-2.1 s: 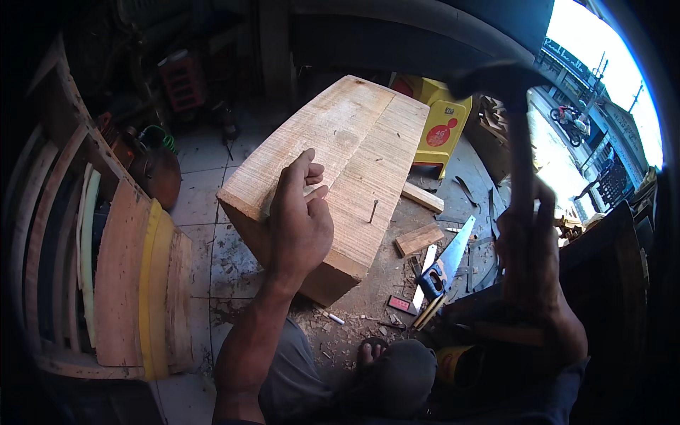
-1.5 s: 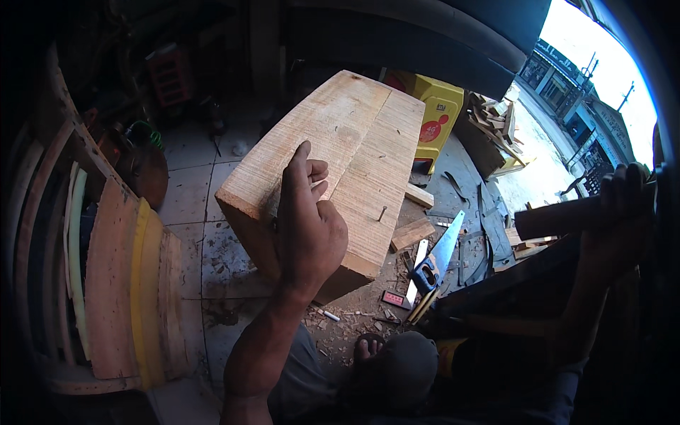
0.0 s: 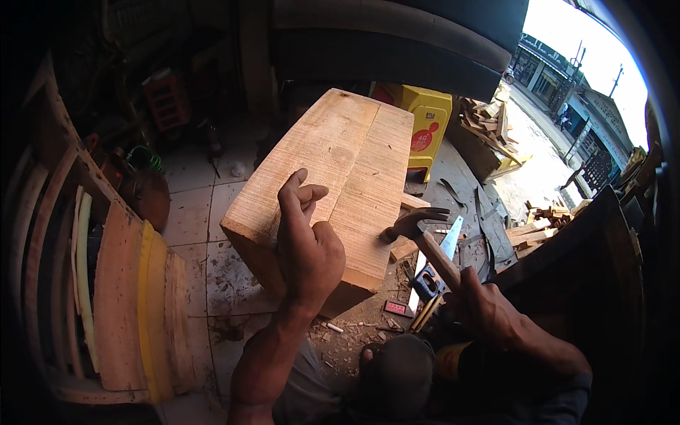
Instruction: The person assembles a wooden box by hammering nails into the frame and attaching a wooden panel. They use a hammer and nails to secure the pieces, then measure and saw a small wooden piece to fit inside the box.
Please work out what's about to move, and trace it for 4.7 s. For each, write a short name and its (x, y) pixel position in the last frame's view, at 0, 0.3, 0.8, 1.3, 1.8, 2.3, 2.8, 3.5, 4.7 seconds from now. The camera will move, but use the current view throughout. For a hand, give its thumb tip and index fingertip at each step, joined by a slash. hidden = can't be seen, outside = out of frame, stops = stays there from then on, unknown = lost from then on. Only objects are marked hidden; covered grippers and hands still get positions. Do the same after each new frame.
claw hammer with wooden handle: (433, 251) (423, 311) (419, 369) (419, 369) (419, 369) (419, 369) (419, 369) (419, 369) (422, 349)
wooden box frame: (324, 191) (336, 178) (391, 216) (384, 210) (375, 208) (365, 205) (359, 193) (336, 187) (336, 187)
steel nail: hidden hidden hidden hidden hidden hidden hidden (470, 297) (420, 220)
left hand: (317, 223)/(313, 169) (369, 255)/(364, 223) (385, 204)/(371, 186) (379, 240)/(370, 213) (385, 243)/(377, 216) (382, 244)/(375, 216) (399, 252)/(386, 226) (429, 327)/(430, 297) (400, 230)/(391, 222)
right hand: (461, 286)/(478, 273) (420, 333)/(427, 332) (434, 366)/(432, 369) (448, 357)/(446, 357) (450, 353)/(448, 355) (447, 353)/(447, 353) (450, 343)/(450, 343) (474, 308)/(469, 305) (410, 372)/(420, 365)

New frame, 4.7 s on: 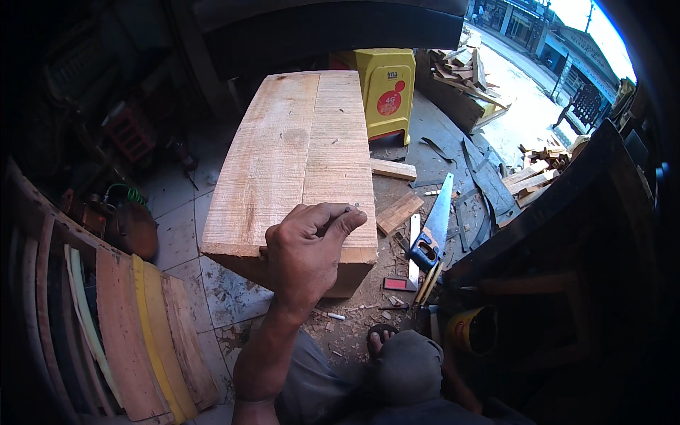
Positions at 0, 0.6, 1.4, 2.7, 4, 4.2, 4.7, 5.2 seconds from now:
claw hammer with wooden handle: (435, 327) (425, 215) (647, 143) (427, 281) (440, 226) (538, 96) (448, 225) (448, 223)
steel nail: (355, 209) (337, 224) (317, 236) (317, 236) (357, 231) (320, 231) (343, 234) (343, 234)
left hand: (360, 216)/(351, 208) (368, 219)/(358, 210) (266, 219)/(253, 190) (289, 212)/(274, 185) (393, 224)/(376, 225) (360, 225)/(344, 227) (312, 213)/(290, 159) (317, 218)/(296, 163)
right hand: (428, 351)/(438, 342) (488, 281)/(478, 220) (597, 215)/(580, 186) (482, 276)/(482, 248) (496, 292)/(498, 233) (523, 240)/(525, 178) (507, 301)/(505, 255) (514, 273)/(516, 238)

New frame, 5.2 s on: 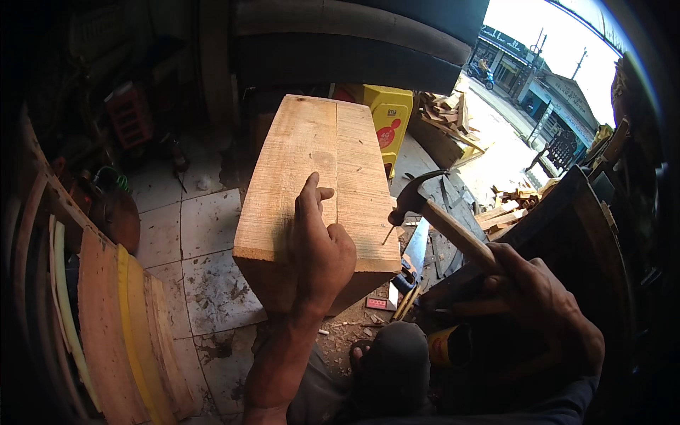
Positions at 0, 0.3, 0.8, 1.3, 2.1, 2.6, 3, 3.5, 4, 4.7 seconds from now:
claw hammer with wooden handle: (452, 231) (505, 174) (423, 276) (446, 251) (428, 284) (451, 231) (500, 190) (451, 230) (399, 346) hidden
wooden box frame: (319, 191) (319, 191) (319, 191) (319, 191) (319, 191) (319, 191) (319, 191) (319, 191) (339, 195) (306, 189)
left hand: (326, 229)/(316, 177) (311, 225)/(305, 171) (310, 229)/(304, 176) (309, 233)/(301, 178) (312, 230)/(319, 186) (313, 229)/(316, 189) (303, 230)/(307, 192) (313, 227)/(320, 189) (305, 230)/(316, 201) (266, 213)/(255, 206)
right hand: (491, 270)/(490, 247) (511, 246)/(507, 221) (444, 301)/(425, 306) (445, 283)/(433, 290) (437, 327)/(430, 309) (483, 286)/(489, 257) (515, 261)/(503, 237) (470, 278)/(473, 261) (392, 329)/(397, 326) (411, 316)/(414, 316)

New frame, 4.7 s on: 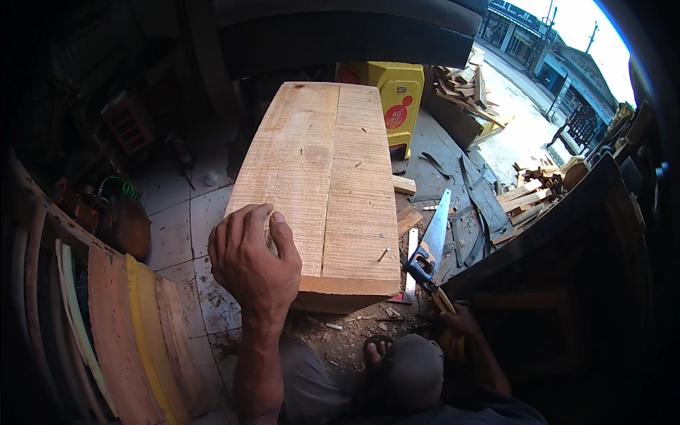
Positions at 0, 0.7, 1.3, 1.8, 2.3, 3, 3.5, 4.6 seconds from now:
wooden box frame: (317, 191) (326, 191) (341, 185) (323, 204) (328, 191) (326, 203) (323, 205) (287, 179)
yellow-handled pincers: (446, 308) (443, 242) (446, 217) (447, 208) (493, 255) (432, 390) (426, 393) hidden
steel nail: (382, 254) (387, 259) (398, 257) (413, 277) (448, 240) hidden hidden hidden
left hand: (275, 219)/(265, 210) (291, 215)/(282, 209) (298, 198)/(267, 180) (279, 229)/(269, 195) (273, 207)/(260, 188) (237, 193)/(230, 176) (199, 223)/(187, 206) (422, 319)/(418, 297)
right hand: (442, 315)/(446, 314) (520, 200)/(504, 191) (504, 188)/(509, 163) (483, 188)/(474, 172) (494, 278)/(503, 274) (427, 405)/(428, 396) (467, 342)/(468, 339) (427, 299)/(416, 297)

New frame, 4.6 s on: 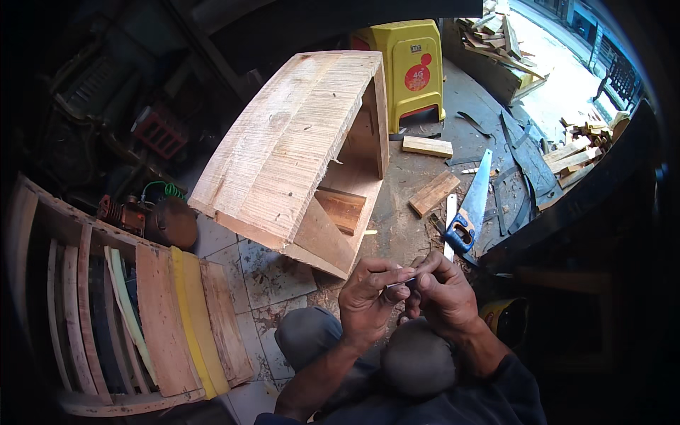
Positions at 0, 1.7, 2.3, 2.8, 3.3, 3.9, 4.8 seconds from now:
claw hammer with wooden handle: hidden (457, 236) (288, 177) (348, 147) (267, 198) (378, 172) (423, 49)
steel nail: (402, 283) (257, 222) (253, 226) (234, 239) (234, 239) (234, 239) hidden
left hand: (414, 303)/(411, 277) (304, 203)/(293, 200) (309, 203)/(299, 201) (262, 207)/(255, 194) (253, 219)/(247, 208) (261, 210)/(256, 202) (255, 217)/(253, 210)
right hand: (424, 279)/(415, 276) (463, 270)/(474, 241) (424, 232)/(387, 163) (430, 260)/(426, 163) (434, 256)/(424, 173) (460, 247)/(461, 214) (547, 182)/(527, 188)

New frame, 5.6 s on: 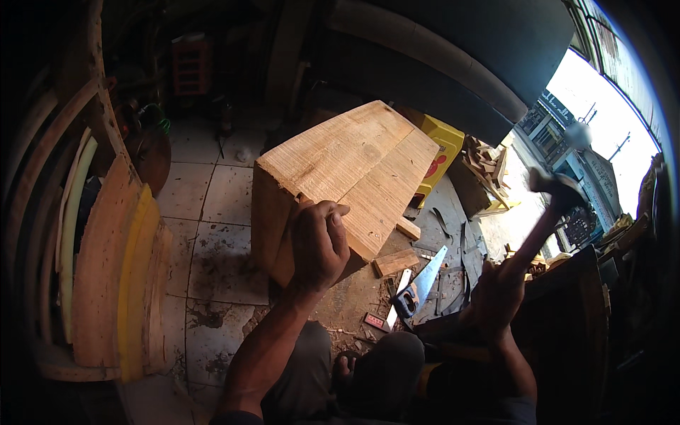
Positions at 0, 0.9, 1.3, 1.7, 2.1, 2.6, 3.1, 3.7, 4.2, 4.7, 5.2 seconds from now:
claw hammer with wooden handle: (537, 236) (424, 248) hidden hidden hidden (390, 387) stops
wooden box frame: (340, 189) (340, 189) (340, 189) (331, 182) (405, 196) (334, 206) (314, 191) (318, 194) (415, 230) (405, 216) (373, 198)
left hand: (333, 216)/(330, 209) (325, 219)/(326, 212) (215, 217)/(212, 206) (223, 210)/(221, 198) (285, 103)/(279, 107) (368, 105)/(341, 104) (340, 87)/(315, 85) (337, 81)/(314, 79) (354, 162)/(353, 150) (357, 180)/(363, 153) (330, 118)/(339, 104)
right hand: (467, 283)/(475, 281) (430, 282)/(439, 275) (384, 380)/(395, 376) (347, 321)/(357, 297) (353, 287)/(342, 247) (415, 371)/(411, 370) (404, 386)/(402, 387) (404, 388)/(403, 389) (401, 384)/(401, 385) (411, 377)/(412, 377) (435, 381)/(435, 379)

